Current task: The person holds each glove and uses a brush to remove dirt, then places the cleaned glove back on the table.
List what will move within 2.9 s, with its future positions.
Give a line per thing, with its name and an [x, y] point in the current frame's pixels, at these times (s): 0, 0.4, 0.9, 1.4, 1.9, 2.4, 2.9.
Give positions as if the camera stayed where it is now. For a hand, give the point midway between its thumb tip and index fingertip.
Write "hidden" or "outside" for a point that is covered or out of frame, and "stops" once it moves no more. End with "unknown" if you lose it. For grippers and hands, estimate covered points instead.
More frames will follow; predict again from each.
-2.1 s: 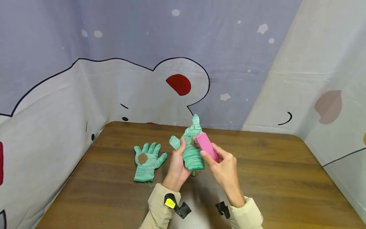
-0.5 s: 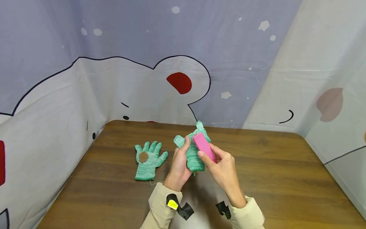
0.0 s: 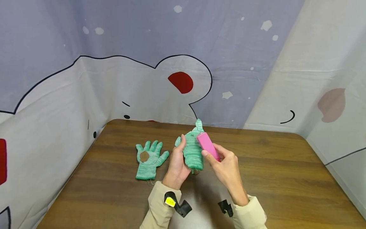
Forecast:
green knit glove: [193, 149] [191, 145] [192, 147] [192, 148] [191, 148] [191, 149] [183, 147]
pink scrub brush: [213, 155] [215, 153] [218, 156] [215, 155] [216, 154] [218, 159] [235, 156]
left hand: [189, 134] [185, 133] [187, 135] [187, 135] [185, 136] [184, 140] [178, 138]
right hand: [205, 147] [206, 145] [209, 145] [205, 148] [208, 150] [210, 151] [226, 146]

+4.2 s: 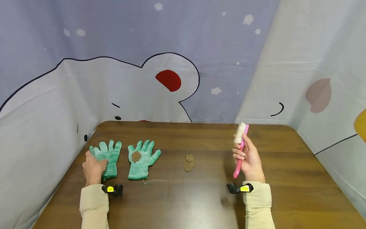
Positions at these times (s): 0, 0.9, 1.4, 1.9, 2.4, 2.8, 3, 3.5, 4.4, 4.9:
green knit glove: [141, 160] [141, 160] [141, 160] [141, 160] [143, 159] [143, 159] [144, 159] [145, 158] [155, 155] [174, 150]
pink scrub brush: [241, 148] [243, 149] [243, 148] [243, 148] [243, 148] [243, 147] [243, 147] [242, 147] [239, 146] [223, 148]
left hand: [99, 155] [133, 157] [135, 159] [132, 156] [133, 156] [135, 150] [136, 149] [136, 154] [151, 143] [167, 140]
right hand: [238, 135] [239, 135] [240, 134] [239, 134] [240, 134] [240, 134] [240, 134] [239, 134] [235, 134] [216, 137]

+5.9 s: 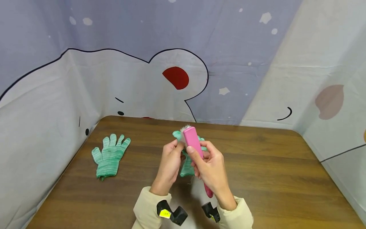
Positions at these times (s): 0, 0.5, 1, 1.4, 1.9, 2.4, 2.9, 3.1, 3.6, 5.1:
pink scrub brush: [198, 156] [198, 154] [200, 153] [204, 152] [210, 152] [201, 152] [202, 152] [205, 152] [209, 153] [209, 153]
right hand: [190, 147] [192, 142] [194, 140] [198, 138] [208, 136] [196, 140] [196, 140] [198, 139] [202, 138] [202, 139]

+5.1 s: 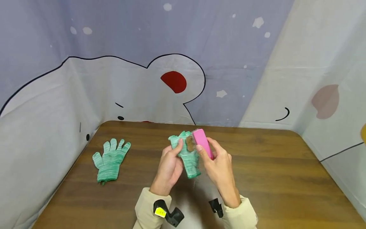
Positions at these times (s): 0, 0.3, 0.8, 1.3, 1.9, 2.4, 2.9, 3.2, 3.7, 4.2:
green knit glove: [189, 153] [187, 154] [186, 156] [185, 155] [182, 154] [181, 152] [183, 151] [184, 151] [183, 151] [177, 148]
pink scrub brush: [208, 155] [208, 158] [203, 159] [201, 159] [203, 159] [207, 158] [211, 156] [207, 154] stops
left hand: [185, 138] [185, 139] [185, 139] [182, 138] [178, 137] [175, 134] [175, 135] [177, 134] [175, 134] [167, 130]
right hand: [201, 141] [200, 143] [196, 143] [192, 144] [195, 144] [197, 144] [203, 141] [201, 140] [197, 142] [198, 142]

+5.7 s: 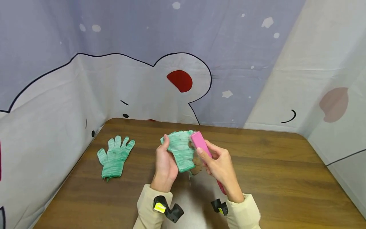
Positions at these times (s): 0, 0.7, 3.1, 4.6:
pink scrub brush: [207, 158] [215, 157] [200, 159] [200, 160]
right hand: [199, 145] [205, 143] [190, 151] [191, 151]

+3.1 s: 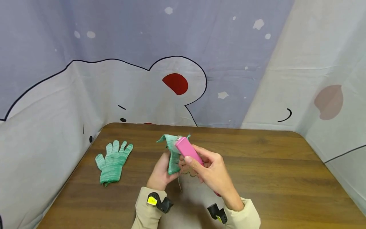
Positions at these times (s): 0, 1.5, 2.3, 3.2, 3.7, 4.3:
right hand: [186, 153] [187, 153] [186, 153] [193, 149] [189, 150] [194, 149]

